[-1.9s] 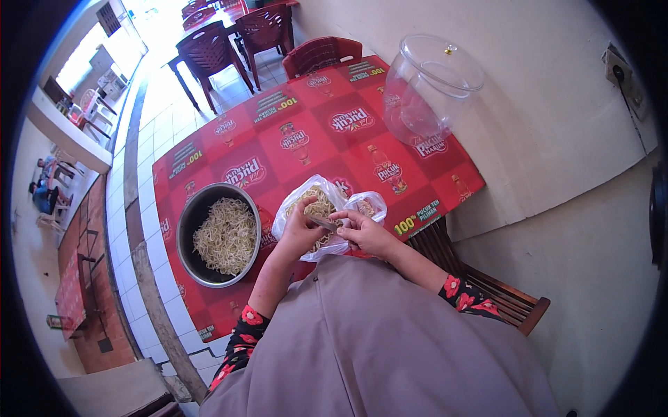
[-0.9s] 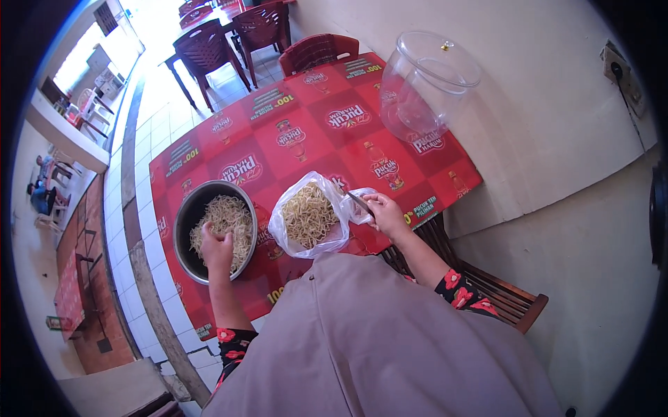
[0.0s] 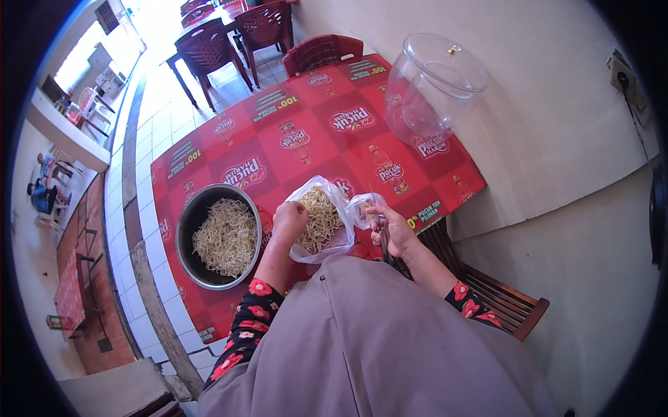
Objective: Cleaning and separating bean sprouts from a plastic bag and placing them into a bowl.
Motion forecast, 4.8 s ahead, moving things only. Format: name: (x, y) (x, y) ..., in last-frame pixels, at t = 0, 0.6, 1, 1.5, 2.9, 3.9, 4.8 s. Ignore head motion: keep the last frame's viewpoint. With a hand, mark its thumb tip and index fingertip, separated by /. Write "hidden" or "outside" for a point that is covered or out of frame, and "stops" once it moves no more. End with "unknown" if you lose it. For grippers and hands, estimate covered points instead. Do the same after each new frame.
small kitchen knife: (383, 231) (337, 225) (347, 222) (362, 210) (363, 216) (347, 207) (361, 179)
left hand: (306, 211)/(300, 213) (323, 215)/(329, 211) (338, 222)/(344, 218) (272, 225)/(272, 225) (337, 221)/(337, 202) (325, 215)/(326, 204) (306, 231)/(311, 210)
right hand: (379, 203)/(370, 213) (337, 233)/(331, 215) (346, 230)/(346, 216) (367, 209)/(365, 209) (353, 219)/(364, 218) (342, 207)/(350, 200) (359, 187)/(361, 188)

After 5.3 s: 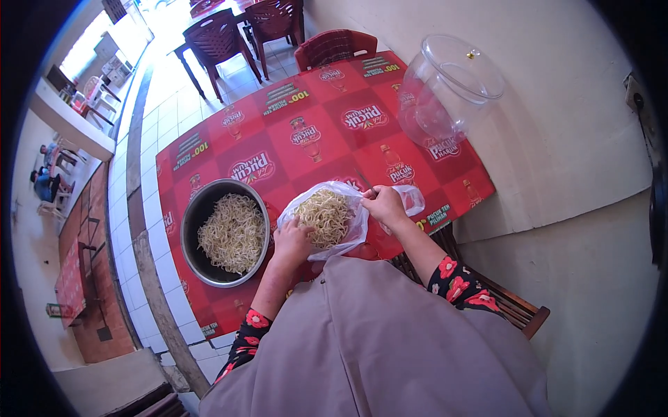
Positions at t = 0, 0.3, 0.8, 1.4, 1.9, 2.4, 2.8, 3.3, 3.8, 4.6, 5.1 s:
small kitchen knife: (371, 189) (396, 196) (429, 205) (420, 192) (405, 198) (349, 226) (354, 226) (384, 194) (399, 214) (372, 239) (356, 231)
small clear plastic bag of trimmings: (406, 203) (392, 215) (402, 206) (392, 198) (382, 192) stops
left hand: (309, 241)/(313, 227) (310, 223)/(311, 215) (302, 222)/(304, 218) (306, 219)/(307, 212) (307, 218)/(304, 215) (345, 223)/(342, 222) (350, 225)/(348, 222) (299, 222)/(297, 220) (246, 237)/(236, 227) (324, 223)/(323, 221) (341, 227)/(341, 228)
right hand: (365, 201)/(368, 199) (394, 196)/(397, 193) (415, 200)/(417, 205) (405, 187)/(410, 186) (390, 204)/(405, 199) (354, 226)/(350, 216) (357, 223)/(356, 220) (382, 188)/(378, 188) (391, 192)/(385, 197) (361, 214)/(354, 213) (350, 222)/(346, 219)

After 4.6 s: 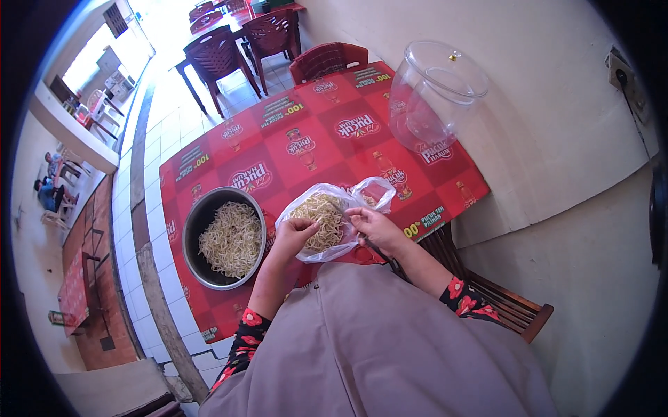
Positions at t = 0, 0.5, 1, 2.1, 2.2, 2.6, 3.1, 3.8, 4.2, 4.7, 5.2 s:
small kitchen knife: (365, 241) (348, 233) (358, 228) (384, 219) (382, 216) (368, 236) (336, 221) (371, 208) (373, 198) (374, 195) (379, 191)
left hand: (319, 226)/(318, 225) (334, 229)/(334, 230) (336, 235)/(333, 233) (310, 222)/(308, 220) (311, 222)/(308, 220) (313, 219)/(309, 220) (330, 220)/(328, 216) (334, 216)/(330, 212) (230, 239)/(224, 236) (300, 224)/(297, 217) (309, 213)/(307, 212)
right hand: (353, 216)/(347, 216) (342, 224)/(339, 222) (349, 213)/(348, 212) (374, 217)/(367, 217) (374, 216)/(366, 218) (360, 205)/(345, 214) (339, 223)/(333, 215) (367, 201)/(367, 196) (375, 199)/(374, 193) stops

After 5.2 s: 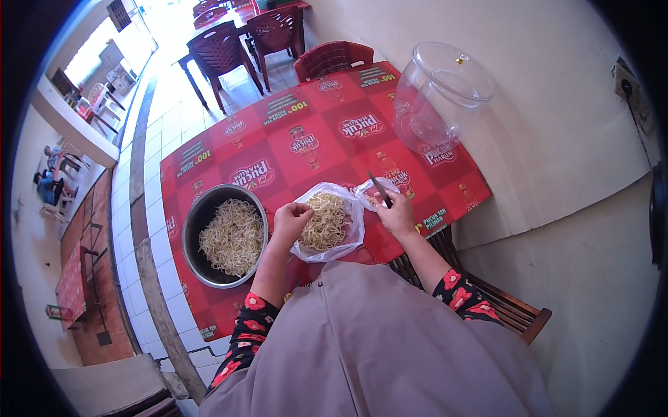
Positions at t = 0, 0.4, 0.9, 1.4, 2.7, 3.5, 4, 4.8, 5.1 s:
small kitchen knife: (382, 192) (339, 216) (349, 214) (371, 191) (363, 227) (341, 218) (343, 215) (367, 193) (375, 188)
left hand: (311, 213)/(309, 212) (330, 210)/(323, 203) (344, 210)/(337, 202) (277, 222)/(272, 219) (309, 210)/(308, 210) (336, 217)/(340, 214) (340, 220)/(343, 217) (331, 215)/(336, 216) (248, 234)/(248, 234)
right hand: (375, 201)/(378, 195) (345, 219)/(339, 206) (352, 219)/(351, 211) (376, 192)/(373, 189) (357, 211)/(352, 207) (345, 223)/(343, 213) (349, 222)/(350, 216) (370, 195)/(371, 196) (383, 185)/(382, 188)

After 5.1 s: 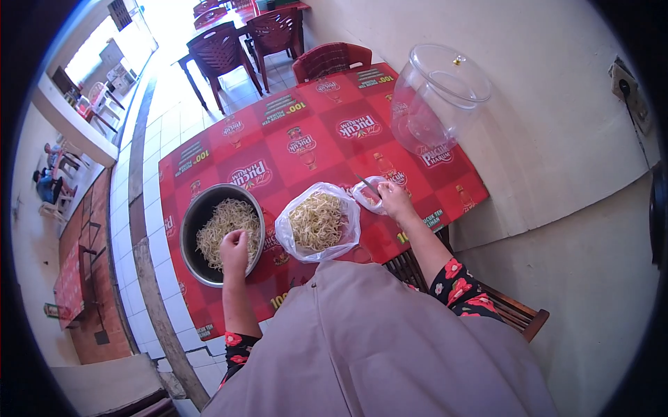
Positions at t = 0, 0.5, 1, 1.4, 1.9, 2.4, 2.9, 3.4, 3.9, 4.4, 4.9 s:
small kitchen knife: (373, 189) (371, 200) (366, 208) (336, 215) (332, 220) (340, 217) (372, 192) (378, 200) (377, 208) (338, 213) (335, 214)
left hand: (246, 233)/(246, 233) (271, 227)/(266, 221) (303, 219)/(301, 218) (306, 216)/(302, 203) (332, 221)/(322, 205) (342, 224)/(331, 211) (254, 232)/(247, 230) (254, 230)/(249, 226) (310, 215)/(305, 214) (318, 210)/(321, 208) (325, 211)/(324, 208)
right hand: (380, 185)/(379, 189) (372, 189)/(366, 201) (370, 203)/(364, 213) (340, 216)/(339, 213) (340, 223)/(334, 216) (347, 217)/(346, 215) (377, 189)/(372, 187) (380, 193)/(375, 198) (381, 203)/(374, 209) (347, 215)/(341, 209) (343, 221)/(337, 209)

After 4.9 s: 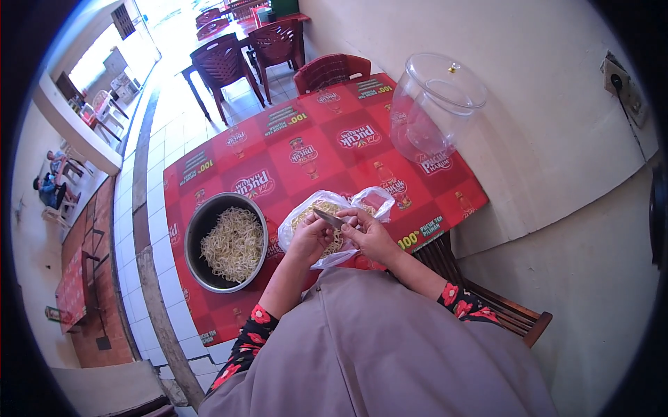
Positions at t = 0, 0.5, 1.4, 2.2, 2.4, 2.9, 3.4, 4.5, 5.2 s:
small kitchen knife: (336, 221) (341, 221) (378, 196) (359, 223) (358, 226) (331, 227) (343, 225) (362, 216) (379, 203)
left hand: (326, 218)/(325, 216) (343, 225)/(347, 225) (233, 252)/(225, 245) (317, 226)/(311, 224) (320, 226)/(313, 223) (325, 227)/(322, 223) (324, 223)/(320, 208) (349, 227)/(347, 227) (242, 255)/(228, 245)
right hand: (344, 228)/(338, 216) (349, 226)/(348, 220) (383, 191)/(378, 195) (360, 213)/(353, 222) (355, 213)/(349, 223) (340, 228)/(335, 219) (347, 223)/(340, 218) (362, 211)/(361, 209) (378, 196)/(372, 194)

